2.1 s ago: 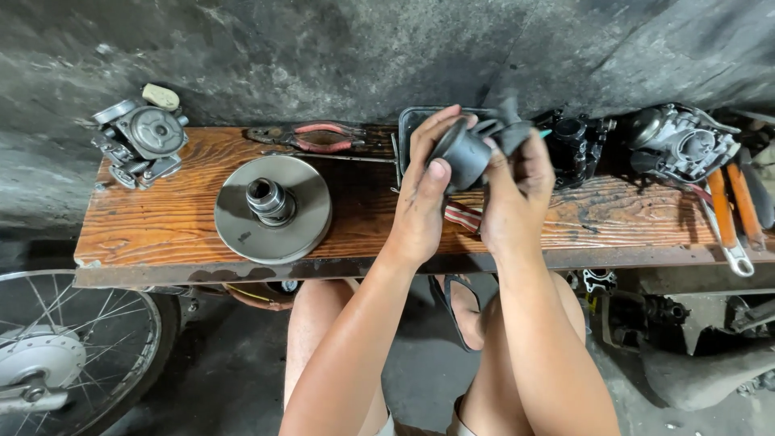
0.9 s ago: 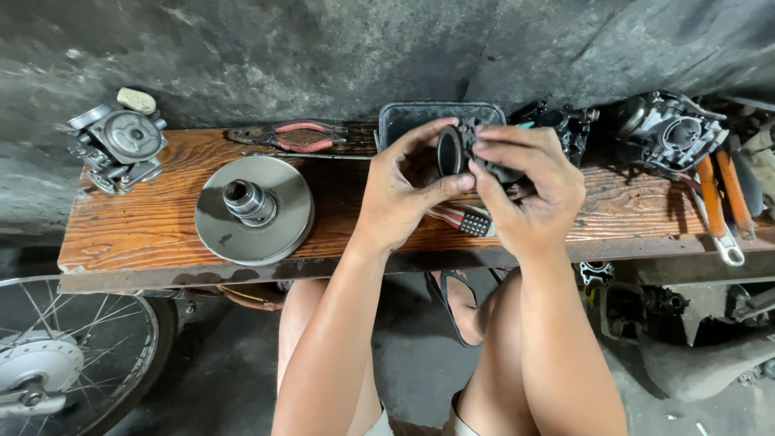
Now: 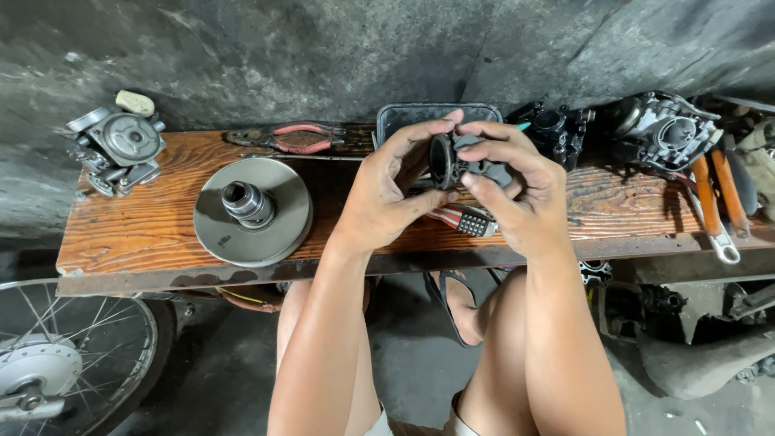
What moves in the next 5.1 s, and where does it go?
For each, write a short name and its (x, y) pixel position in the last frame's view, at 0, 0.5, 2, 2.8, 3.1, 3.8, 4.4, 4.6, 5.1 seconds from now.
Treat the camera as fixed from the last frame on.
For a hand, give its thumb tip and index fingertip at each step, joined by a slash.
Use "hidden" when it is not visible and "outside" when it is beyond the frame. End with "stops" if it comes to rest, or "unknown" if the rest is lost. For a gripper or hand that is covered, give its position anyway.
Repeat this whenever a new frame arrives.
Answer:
flanged metal sleeve: (452, 162) (447, 164) (456, 168) (452, 160) (450, 154) (456, 170) (480, 188) (484, 186) (492, 182)
dark grey rag: (482, 166) (476, 172) (485, 161) (526, 147) (517, 142) (516, 178) (468, 183) stops
left hand: (465, 200)/(449, 124) (454, 203)/(437, 126) (473, 210)/(457, 140) (461, 193)/(435, 132) (448, 183)/(436, 119) (466, 202)/(452, 126) (495, 232)/(486, 142) (498, 233)/(488, 150) (508, 226)/(484, 136)
right hand: (466, 172)/(466, 154) (449, 185)/(451, 167) (472, 151)/(473, 135) (534, 119)/(552, 116) (524, 135)/(551, 146) (478, 175)/(502, 158) (480, 194)/(487, 202) (481, 189)/(490, 192) (476, 206)/(494, 171)

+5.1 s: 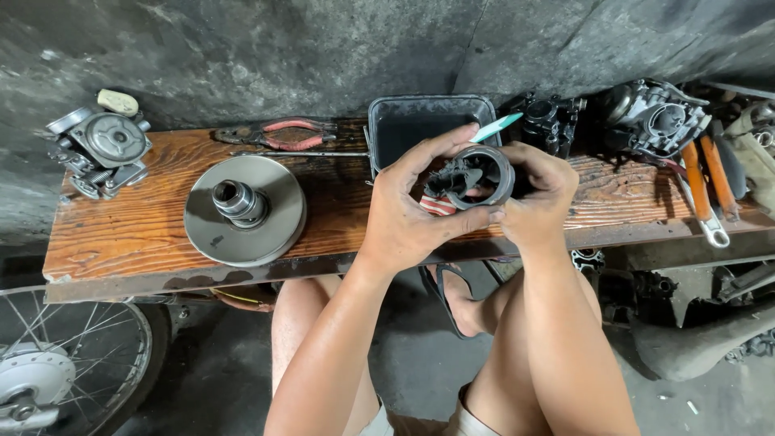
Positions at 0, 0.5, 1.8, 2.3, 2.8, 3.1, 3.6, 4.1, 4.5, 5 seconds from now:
flanged metal sleeve: (482, 178) (489, 170) (495, 185) (493, 177) (501, 184) (483, 203) (478, 179) (473, 203) (470, 194) (413, 161)
dark grey rag: (457, 180) (459, 171) (472, 181) (475, 162) (487, 165) (461, 195) (468, 164) (452, 202) (448, 186) (503, 136)
left hand: (500, 222)/(474, 132) (500, 204)/(468, 131) (489, 231)/(494, 138) (504, 218)/(485, 152) (506, 236)/(481, 136) (496, 258)/(492, 147) (516, 213)/(465, 142) (488, 251)/(489, 154) (498, 236)/(470, 151) (458, 180)/(389, 119)
right hand: (467, 203)/(484, 167) (475, 162)/(495, 157) (481, 194)/(484, 180) (492, 206)/(490, 165) (495, 232)/(494, 164) (464, 217)/(473, 192) (502, 186)/(481, 167) (462, 221)/(475, 211) (471, 214)/(470, 176) (500, 151)/(519, 119)

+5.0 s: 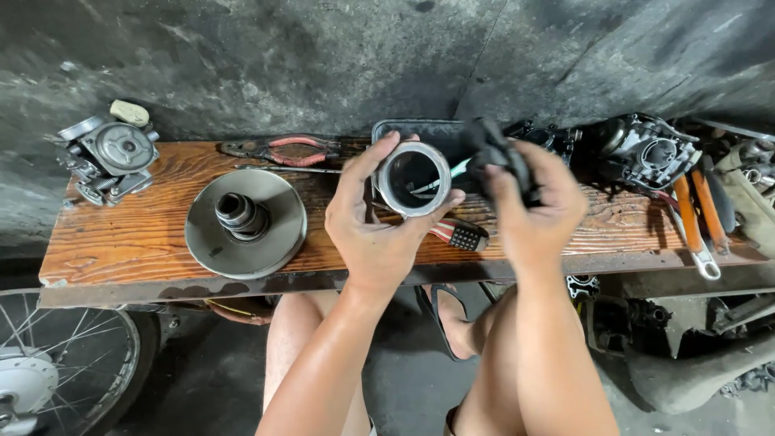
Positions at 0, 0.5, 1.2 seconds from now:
flanged metal sleeve: (414, 179) (451, 187) (439, 175)
dark grey rag: (499, 160) (475, 171) (513, 168)
left hand: (456, 199)/(393, 140) (447, 201)/(442, 141) (455, 199)/(417, 132)
right hand: (496, 174)/(514, 144) (469, 195)/(467, 162) (540, 178)/(539, 154)

